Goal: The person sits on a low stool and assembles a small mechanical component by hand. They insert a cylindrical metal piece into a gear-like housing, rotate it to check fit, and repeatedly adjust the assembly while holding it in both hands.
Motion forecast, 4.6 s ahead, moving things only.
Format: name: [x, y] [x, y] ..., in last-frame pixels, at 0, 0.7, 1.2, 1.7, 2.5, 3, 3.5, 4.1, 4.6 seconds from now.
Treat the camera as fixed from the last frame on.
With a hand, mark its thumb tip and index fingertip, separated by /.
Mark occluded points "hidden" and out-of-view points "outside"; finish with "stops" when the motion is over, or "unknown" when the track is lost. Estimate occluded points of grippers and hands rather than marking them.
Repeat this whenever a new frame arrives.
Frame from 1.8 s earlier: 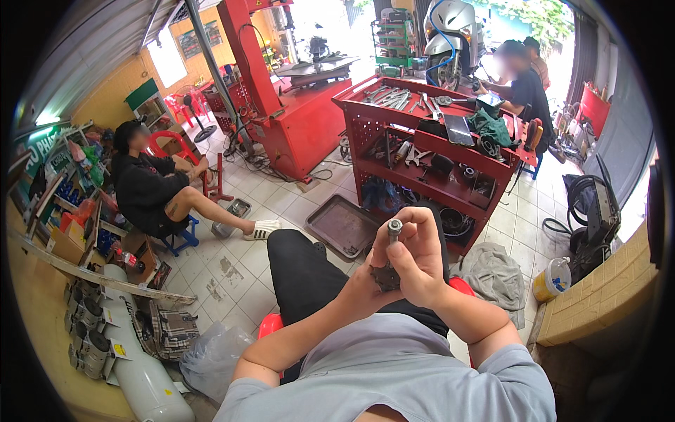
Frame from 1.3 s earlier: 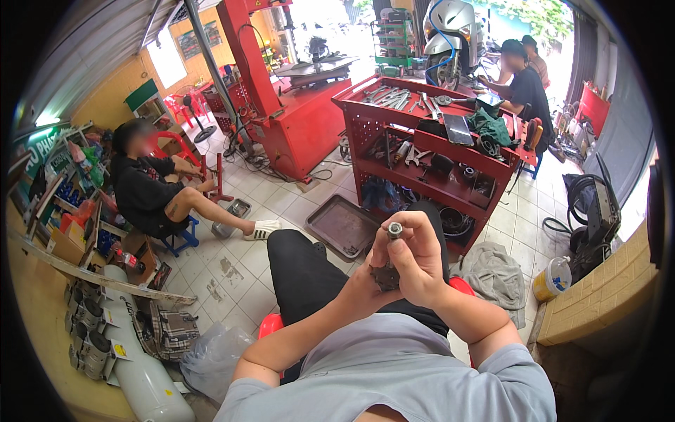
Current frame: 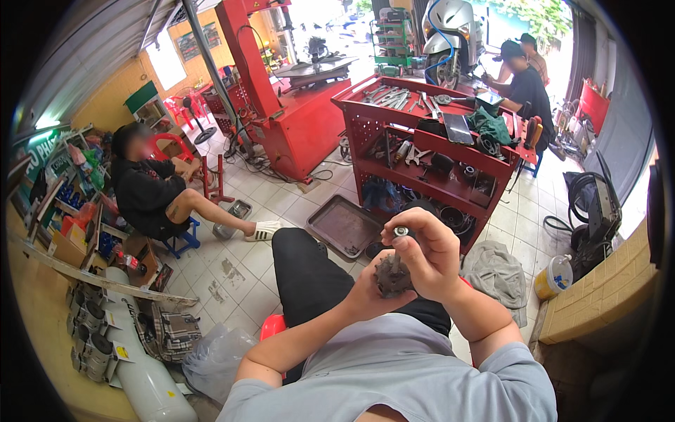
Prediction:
toothed metal gear housing: [392, 275] [385, 280] [380, 282] [382, 278] [385, 276] stops
cylindrical metal shaft: [400, 235] [384, 251] [384, 259] [386, 251] [387, 260] stops
right hand: [398, 240]/[390, 225] [383, 255]/[370, 239] [382, 259]/[376, 237] [386, 257]/[379, 235] [384, 265]/[385, 243] [385, 267]/[384, 239] stops

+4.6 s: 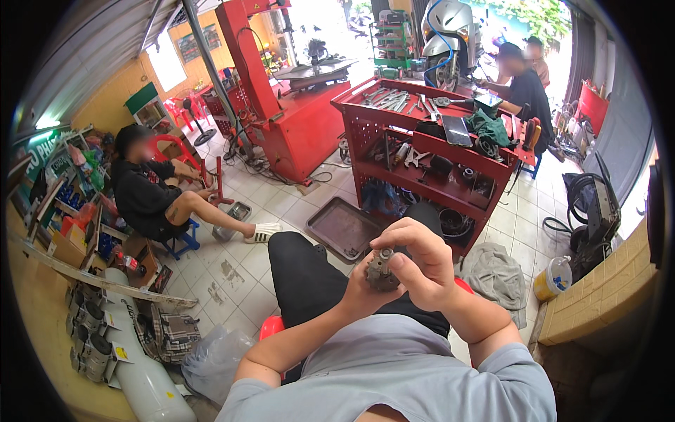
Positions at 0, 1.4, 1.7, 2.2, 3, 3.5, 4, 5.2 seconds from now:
cylindrical metal shaft: [386, 260] [387, 254] [381, 248] [385, 250] [388, 247] [389, 245] [388, 248] [390, 243]
right hand: [387, 267]/[380, 237] [383, 263]/[380, 232] [386, 248]/[380, 230] [384, 250]/[382, 225] stops

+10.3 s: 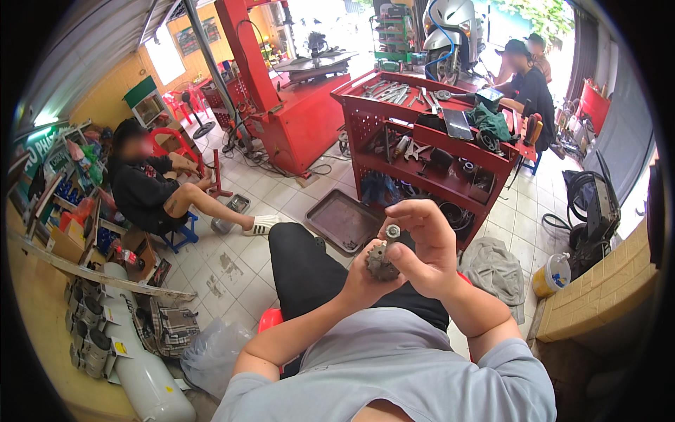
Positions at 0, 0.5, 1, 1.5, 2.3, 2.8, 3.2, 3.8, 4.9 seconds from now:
toothed metal gear housing: [382, 264] [384, 262] [385, 262] [385, 265] [385, 263] [387, 264] [387, 263] [387, 264] [396, 266]
cylindrical metal shaft: [391, 236] [388, 239] [392, 243] [399, 239] [395, 238] [393, 245] [395, 244] [395, 239] [409, 239]
left hand: [407, 275]/[395, 253] [407, 275]/[395, 253] [409, 276]/[397, 251] [410, 277]/[398, 252] [409, 277]/[398, 252] [409, 277]/[398, 252] [410, 277]/[399, 253] [410, 278]/[399, 253] [417, 281]/[409, 245]
right hand: [394, 239]/[387, 219] [388, 246]/[386, 213] [391, 247]/[411, 205] [396, 246]/[410, 213] [399, 243]/[414, 209] [396, 249]/[409, 212] [398, 250]/[410, 210] [397, 243]/[411, 211] [414, 231]/[425, 204]

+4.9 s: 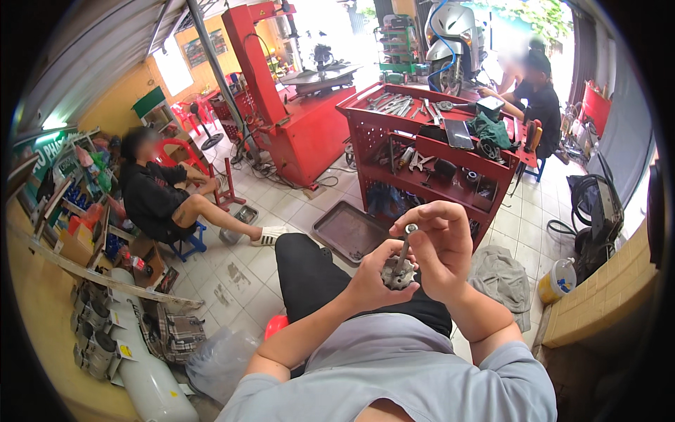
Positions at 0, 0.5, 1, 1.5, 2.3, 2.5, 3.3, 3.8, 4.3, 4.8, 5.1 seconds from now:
cylindrical metal shaft: [406, 245] [399, 250] [400, 247] [396, 246] stops
left hand: [417, 287]/[410, 253] [415, 291]/[400, 255] [413, 291]/[399, 260] [409, 285]/[393, 260] stops
right hand: [411, 238]/[421, 211] [396, 247]/[409, 229] [393, 251]/[405, 228] [392, 251]/[400, 223] [396, 243]/[395, 226] [396, 244]/[396, 224] [392, 251]/[392, 222] stops

